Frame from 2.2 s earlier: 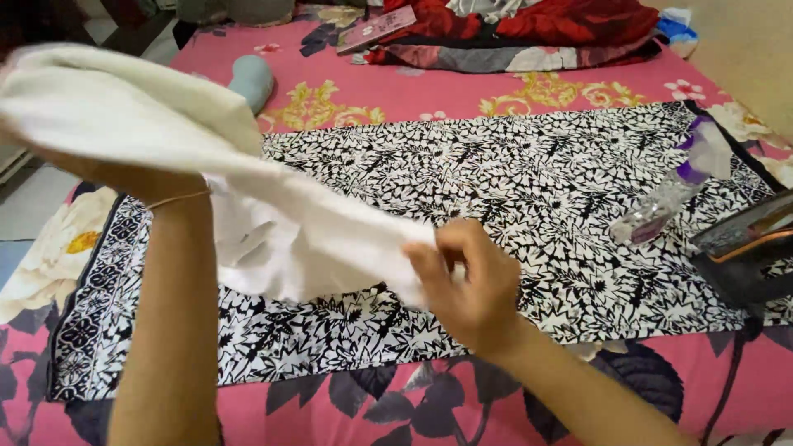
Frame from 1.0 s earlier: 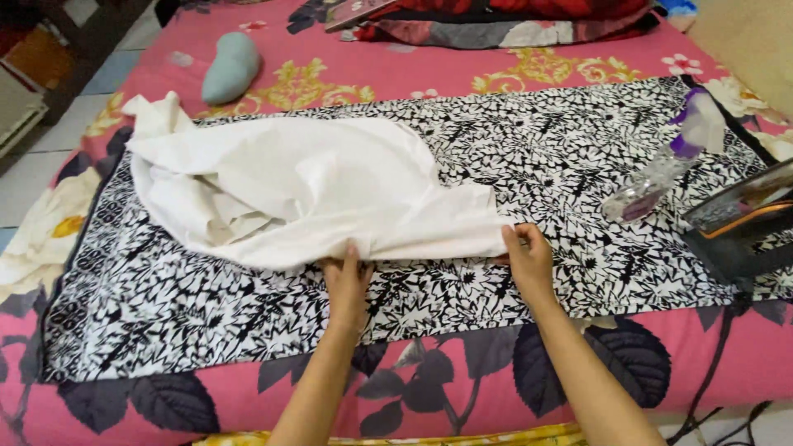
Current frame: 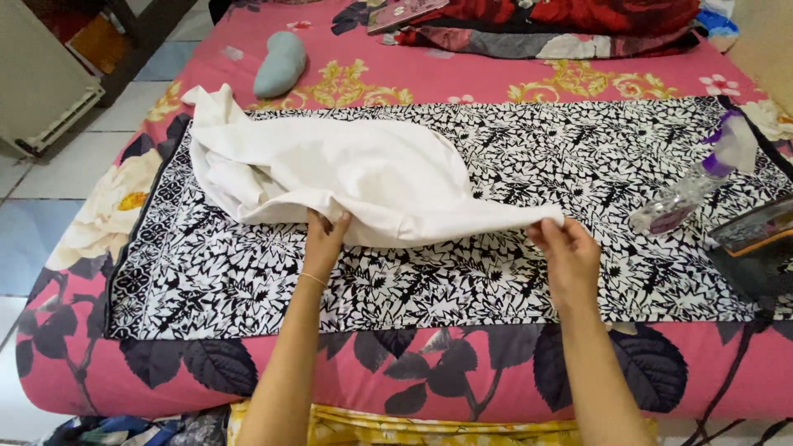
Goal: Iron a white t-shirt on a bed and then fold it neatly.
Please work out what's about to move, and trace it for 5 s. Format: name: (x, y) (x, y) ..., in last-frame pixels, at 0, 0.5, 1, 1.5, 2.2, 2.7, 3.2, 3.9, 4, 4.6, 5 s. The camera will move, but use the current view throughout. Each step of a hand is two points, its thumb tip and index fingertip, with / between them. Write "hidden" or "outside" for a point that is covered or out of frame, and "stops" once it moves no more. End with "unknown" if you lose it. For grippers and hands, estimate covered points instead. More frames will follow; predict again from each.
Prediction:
white t-shirt: (347, 180) (381, 123) (365, 65) (352, 181) (349, 160) (348, 150) (351, 191) (351, 196) (352, 198) (352, 197) (351, 189)
left hand: (351, 214)/(317, 194) (287, 130)/(275, 132) outside (242, 213)/(222, 189) unknown
right hand: (547, 221)/(543, 214) (577, 61)/(584, 73) outside (595, 155)/(601, 141) unknown

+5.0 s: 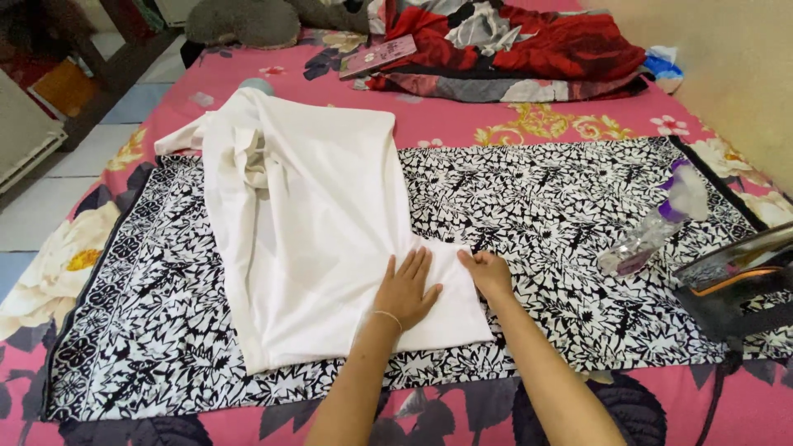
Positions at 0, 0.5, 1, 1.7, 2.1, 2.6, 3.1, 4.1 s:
left hand: (439, 287)/(427, 251) (431, 287)/(431, 277) (434, 293)/(425, 261) (445, 298)/(425, 257) (444, 294)/(429, 263) (437, 288)/(433, 255) (416, 283)/(407, 256) (447, 286)/(435, 254)
right hand: (461, 254)/(469, 270) (464, 260)/(467, 259) (467, 264)/(470, 264) (468, 265)/(479, 268) (457, 278)/(475, 281) (434, 274)/(447, 250) (423, 279)/(449, 254) (573, 245)/(665, 233)

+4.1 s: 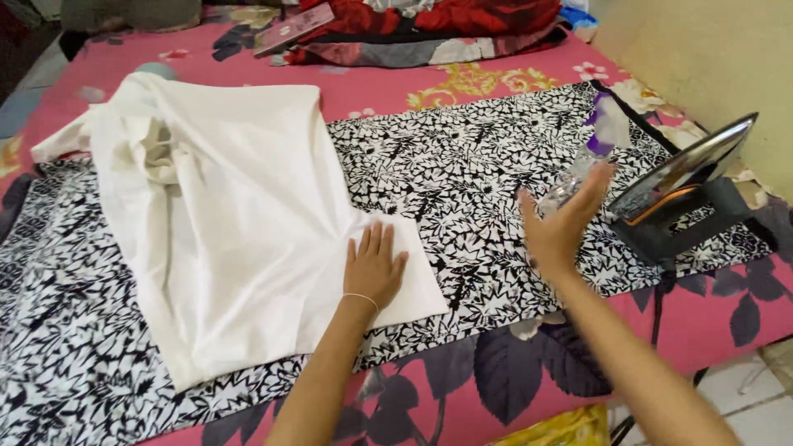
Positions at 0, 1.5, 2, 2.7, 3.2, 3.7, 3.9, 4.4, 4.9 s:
clear spray bottle with purple nozzle: (579, 173) (516, 297) (524, 315) (578, 203) (562, 190) stops
black and orange clothes iron: (684, 198) (684, 198) (684, 198) (684, 198) (684, 198) (681, 188) (684, 192) (717, 229) (447, 275)
left hand: (403, 255)/(387, 224) (304, 273)/(288, 249) (269, 265)/(281, 262) (326, 266)/(289, 254) (444, 245)/(422, 213) (622, 278)/(632, 240) (633, 290)/(652, 253) (529, 255)/(532, 218) (329, 287)/(313, 258)
right hand: (519, 193)/(601, 167) (469, 282)/(457, 266) (481, 311)/(464, 293) (565, 167)/(598, 149) (599, 199)/(674, 138) (700, 198)/(710, 204) (700, 205)/(706, 210) (759, 224)/(767, 228) (413, 246)/(438, 234)

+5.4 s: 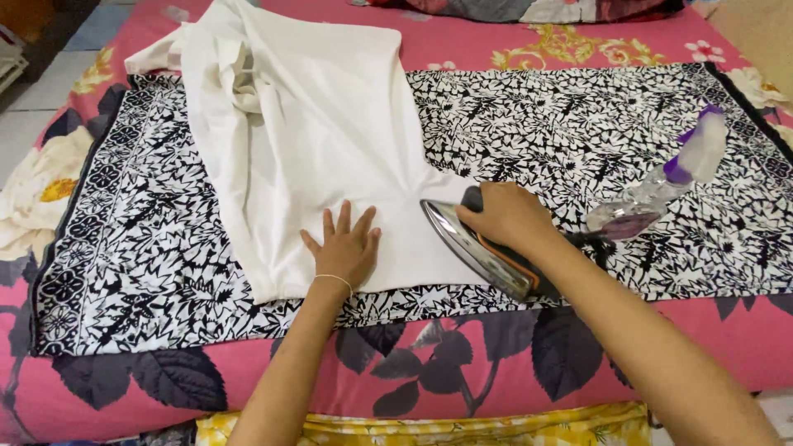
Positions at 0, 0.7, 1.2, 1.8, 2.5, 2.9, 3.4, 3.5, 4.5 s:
black and orange clothes iron: (493, 245) (512, 275) (459, 254) (508, 244) (517, 263) (485, 277) (473, 282) (481, 281) (457, 274)
left hand: (377, 233)/(372, 211) (338, 241)/(325, 212) (362, 284)/(360, 278) (379, 284)/(390, 279) (385, 269)/(394, 243) (367, 268)/(369, 231) (341, 272)/(340, 231) (340, 275)/(341, 233) (349, 251)/(341, 220)
right hand: (458, 211)/(486, 207) (480, 271)/(501, 255) (418, 245)/(440, 228) (473, 219)/(488, 213) (489, 259)/(506, 242) (449, 279)/(471, 255) (437, 284)/(459, 260) (445, 283)/(469, 262) (417, 273)/(442, 253)

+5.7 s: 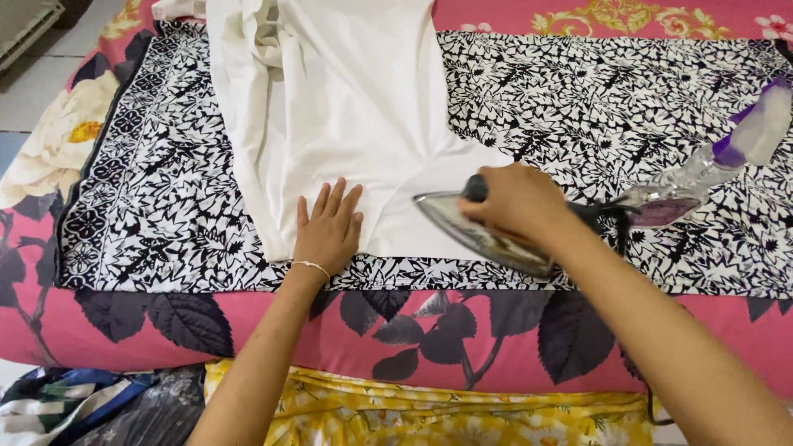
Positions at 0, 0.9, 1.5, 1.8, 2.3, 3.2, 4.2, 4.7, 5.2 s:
black and orange clothes iron: (496, 229) (521, 226) (530, 214) (551, 228) (556, 227) (513, 219) (429, 225) (437, 192) (427, 200)
left hand: (358, 217)/(356, 188) (403, 218)/(399, 182) (443, 227)/(429, 195) (465, 177)/(470, 144) (465, 171)/(461, 146) (413, 198)/(410, 169) (375, 177)/(377, 157) (367, 178)/(363, 153) (363, 181)/(360, 156)
right hand: (458, 211)/(485, 193) (489, 190)/(519, 186) (500, 170)/(534, 169) (525, 185)/(561, 190) (527, 185)/(563, 189) (505, 166)/(515, 185) (445, 154)/(438, 176) (459, 120)/(448, 147) (448, 128)/(437, 161)

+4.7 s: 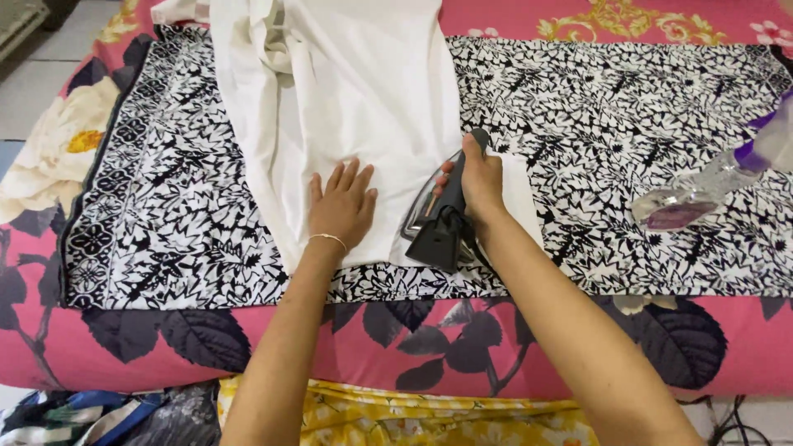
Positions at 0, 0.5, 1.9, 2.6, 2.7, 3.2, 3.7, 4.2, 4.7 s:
black and orange clothes iron: (446, 208) (437, 217) (432, 235) (445, 224) (437, 241) (440, 215) (425, 254) (463, 210) (521, 251)
left hand: (373, 193)/(369, 168) (370, 196)/(365, 170) (366, 201)/(362, 175) (367, 206)/(362, 180) (367, 206)/(363, 179) (367, 205)/(362, 180) (367, 204)/(363, 177) (366, 201)/(361, 177) (454, 237)/(446, 200)
right hand: (469, 135)/(457, 161) (459, 143)/(448, 177) (455, 161)/(446, 188) (463, 152)/(466, 174) (454, 169)/(459, 191) (459, 142)/(454, 166) (437, 180)/(434, 205) (475, 140)/(480, 160) (521, 181)/(525, 199)

